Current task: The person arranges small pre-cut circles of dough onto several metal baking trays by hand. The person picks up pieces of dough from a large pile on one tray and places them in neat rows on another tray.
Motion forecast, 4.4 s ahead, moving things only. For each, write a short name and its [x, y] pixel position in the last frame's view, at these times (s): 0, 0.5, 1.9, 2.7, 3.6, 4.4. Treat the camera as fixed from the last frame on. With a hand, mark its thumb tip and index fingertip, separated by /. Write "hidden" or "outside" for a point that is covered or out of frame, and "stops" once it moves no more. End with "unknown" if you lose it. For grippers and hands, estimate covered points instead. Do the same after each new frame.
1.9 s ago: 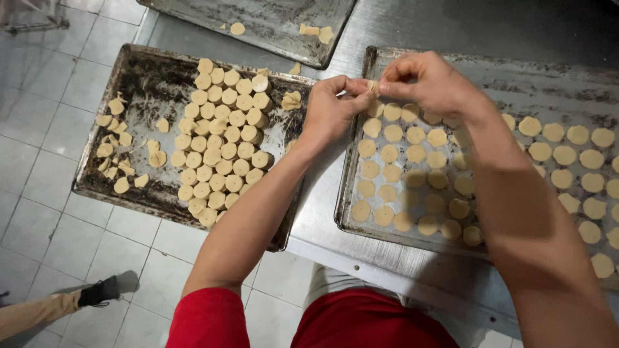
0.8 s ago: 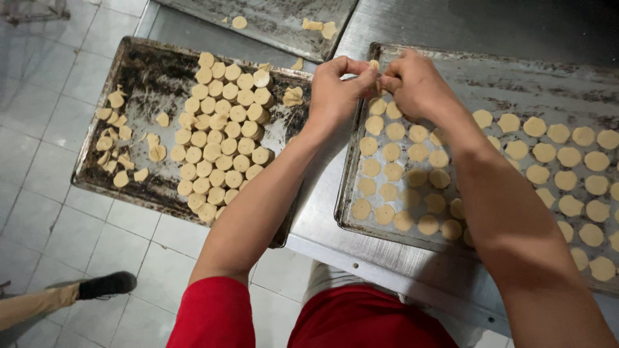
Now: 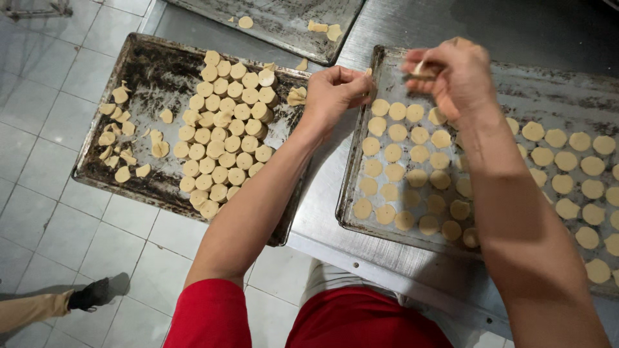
small stack of dough circles: [368, 73] [359, 71] [392, 81] [418, 85] hidden hidden
left hand: [368, 76]/[366, 81] [358, 75]/[357, 78] [393, 85]/[390, 86] [421, 86]/[417, 89] [459, 100]/[459, 97] [273, 79]/[262, 70]
right hand: [424, 49]/[429, 54] [398, 72]/[398, 65] [410, 85]/[419, 89] [436, 91]/[444, 94] [478, 95]/[484, 97] [464, 90]/[485, 83]

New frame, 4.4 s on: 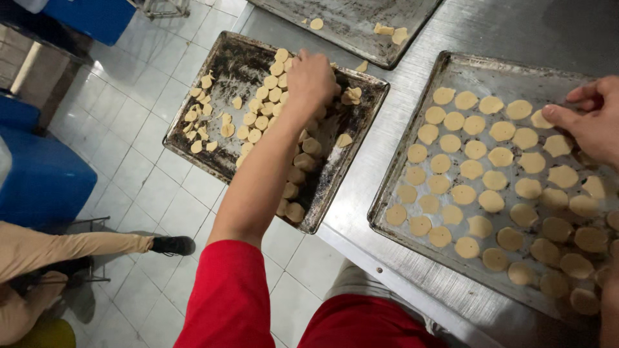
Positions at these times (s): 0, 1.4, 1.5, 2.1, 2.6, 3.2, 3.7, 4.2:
stack of sliced dough circles: hidden [537, 106] [538, 108] [581, 113] [615, 124] outside outside outside
left hand: [326, 80]/[318, 71] [557, 124]/[560, 104] [555, 124]/[559, 106] [603, 133]/[605, 113] outside outside outside outside
right hand: [544, 108]/[576, 103] [567, 118]/[565, 123] [576, 121]/[573, 129] [608, 127]/[615, 126] outside outside outside outside

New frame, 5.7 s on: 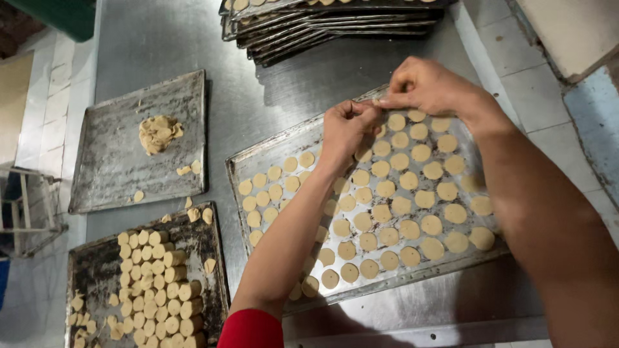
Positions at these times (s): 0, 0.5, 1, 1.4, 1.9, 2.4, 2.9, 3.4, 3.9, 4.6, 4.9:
stack of sliced dough circles: [371, 104] [331, 128] [308, 135] [302, 138] [294, 142] [283, 145] [281, 145] [308, 139] [267, 152] [239, 166] [230, 169]
left hand: [377, 110]/[374, 115] [344, 122]/[342, 122] [325, 146]/[317, 120] [310, 144]/[305, 127] [300, 147]/[298, 134] [288, 150]/[287, 137] [286, 150]/[285, 136] [311, 145]/[309, 128] [273, 159]/[270, 144] [244, 171]/[242, 158] [233, 176]/[232, 162]
right hand: [387, 105]/[400, 99] [359, 113]/[369, 106] [354, 117]/[362, 106] [312, 137]/[318, 131] [307, 143]/[314, 140] [299, 142]/[307, 136] [313, 144]/[316, 134] [310, 86]/[315, 88] [278, 145]/[283, 138] [250, 163]/[261, 154] [241, 167]/[249, 157]

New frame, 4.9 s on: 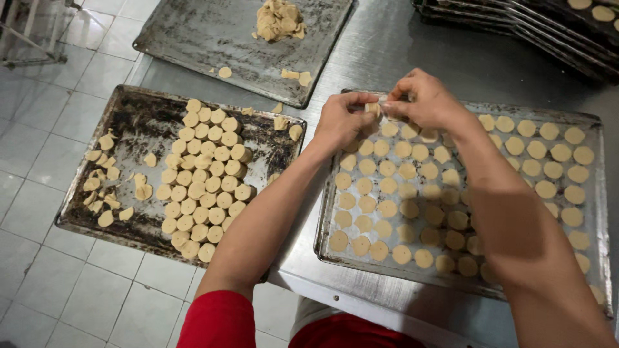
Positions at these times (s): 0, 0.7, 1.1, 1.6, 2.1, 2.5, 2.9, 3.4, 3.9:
silver baking tray with rows of dough circles: [462, 195] [462, 195] [462, 195] [464, 198] [478, 213] [546, 85] outside hidden hidden
stack of sliced dough circles: [371, 108] [330, 106] [323, 198] [327, 207] [324, 206] [303, 145] [321, 212] [355, 235] [330, 271]
left hand: [374, 117]/[375, 102] [333, 117]/[335, 99] [324, 212]/[330, 187] [335, 214]/[325, 192] [330, 217]/[323, 198] [307, 163]/[300, 140] [324, 224]/[320, 197] [354, 247]/[346, 240] [330, 287]/[325, 282]
right hand: [383, 113]/[392, 107] [352, 112]/[365, 107] [337, 127]/[327, 101] [598, 269]/[609, 270] outside outside outside [471, 236]/[470, 221] [342, 281]/[344, 276]

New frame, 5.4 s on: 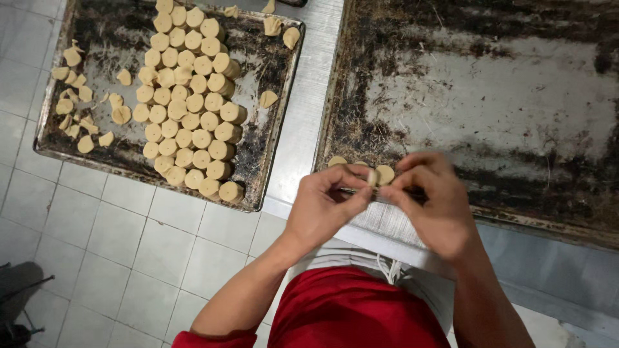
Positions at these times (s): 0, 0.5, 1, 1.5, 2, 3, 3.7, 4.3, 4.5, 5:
stack of sliced dough circles: [372, 178] [401, 181] [415, 177] hidden hidden hidden hidden hidden hidden hidden
tall stack of sliced dough circles: [232, 112] [232, 112] [232, 112] [247, 111] [313, 130] [446, 197] [479, 199] [535, 206] [545, 207] [573, 210]
left hand: [368, 193]/[366, 192] [394, 200]/[395, 197] [411, 204]/[412, 189] [238, 130]/[236, 124] [332, 143]/[334, 112] [477, 217]/[484, 195] [521, 221]/[525, 201] [579, 231]/[595, 212] [593, 231]/[605, 211] outside
right hand: [386, 189]/[397, 185] [415, 195]/[426, 190] [456, 193]/[463, 192] [478, 186]/[485, 192] [472, 191]/[482, 186] [493, 218]/[500, 213] [544, 226]/[543, 220] [609, 238]/[614, 232] outside outside

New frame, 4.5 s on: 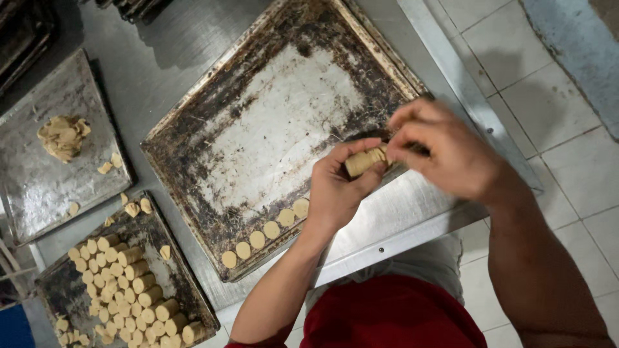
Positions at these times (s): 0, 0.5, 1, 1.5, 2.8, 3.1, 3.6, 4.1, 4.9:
tall stack of sliced dough circles: [366, 161] [383, 146] [368, 132] [343, 148] [296, 192] [275, 197] [265, 198] [262, 209] [238, 229]
left hand: [382, 165]/[379, 143] [403, 151]/[399, 129] [388, 134]/[384, 113] [363, 142]/[352, 141] [310, 185]/[312, 182] [286, 186]/[294, 184] [283, 207]/[274, 178] [274, 211]/[267, 191] [249, 234]/[243, 216]
right hand: [394, 156]/[400, 147] [417, 137]/[425, 129] [398, 117]/[407, 111] [368, 139]/[371, 134] [319, 176]/[325, 170] [301, 161]/[309, 159] [298, 164]/[299, 154] [282, 196]/[292, 188] [241, 224]/[251, 215]

